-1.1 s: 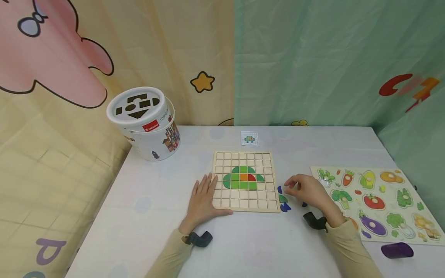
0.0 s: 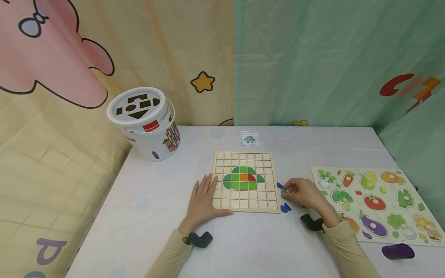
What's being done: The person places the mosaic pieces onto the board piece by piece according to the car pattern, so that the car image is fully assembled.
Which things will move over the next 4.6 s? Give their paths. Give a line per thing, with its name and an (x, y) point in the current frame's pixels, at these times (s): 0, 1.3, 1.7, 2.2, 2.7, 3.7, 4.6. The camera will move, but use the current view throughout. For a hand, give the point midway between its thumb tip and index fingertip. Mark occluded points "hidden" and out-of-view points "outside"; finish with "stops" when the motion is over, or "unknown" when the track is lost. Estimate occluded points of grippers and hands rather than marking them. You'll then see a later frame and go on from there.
green quarter-circle mosaic piece: (284, 191) (280, 186) (268, 186) (262, 186) stops
right hand: (283, 194) (278, 190) (270, 187) (264, 186) (262, 185) (262, 186) (280, 186)

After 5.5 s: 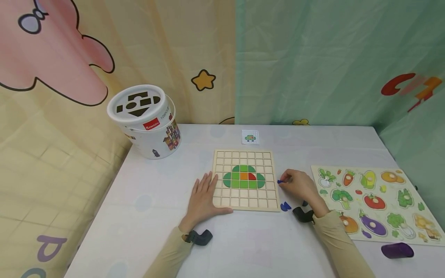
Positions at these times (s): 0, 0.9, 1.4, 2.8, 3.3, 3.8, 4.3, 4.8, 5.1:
blue semicircle mosaic piece: (280, 181) (264, 187) (246, 188) (233, 191) stops
right hand: (280, 184) (264, 190) (243, 192) (233, 194) (234, 194) (233, 193) (236, 194) (269, 191) (281, 201)

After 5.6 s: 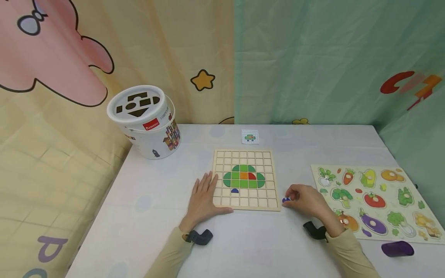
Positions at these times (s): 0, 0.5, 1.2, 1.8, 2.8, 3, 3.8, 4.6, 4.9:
blue semicircle mosaic piece: (285, 200) (286, 195) (285, 196) (261, 194) (234, 193) stops
right hand: (285, 203) (287, 199) (285, 198) (260, 197) (233, 195) (233, 195) (241, 191) (288, 192) (293, 198)

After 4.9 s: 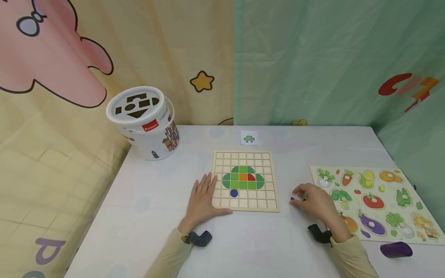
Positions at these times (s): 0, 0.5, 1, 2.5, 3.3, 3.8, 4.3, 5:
blue semicircle mosaic piece: (293, 199) (294, 199) (292, 198) (270, 193) (252, 192) stops
right hand: (292, 199) (292, 202) (292, 202) (268, 195) (253, 195) (254, 194) (253, 195) (274, 195)

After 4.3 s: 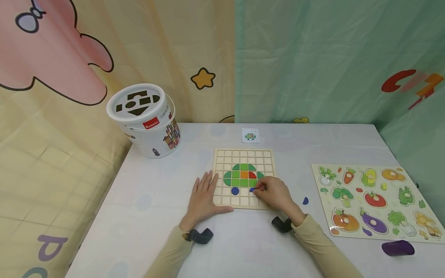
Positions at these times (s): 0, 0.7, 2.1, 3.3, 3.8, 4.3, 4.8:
blue semicircle mosaic piece: (305, 201) hidden (299, 201) (295, 204) (293, 206) (270, 194) (255, 193)
right hand: (254, 193) (275, 193) (297, 204) (296, 208) (294, 209) (271, 197) (255, 196)

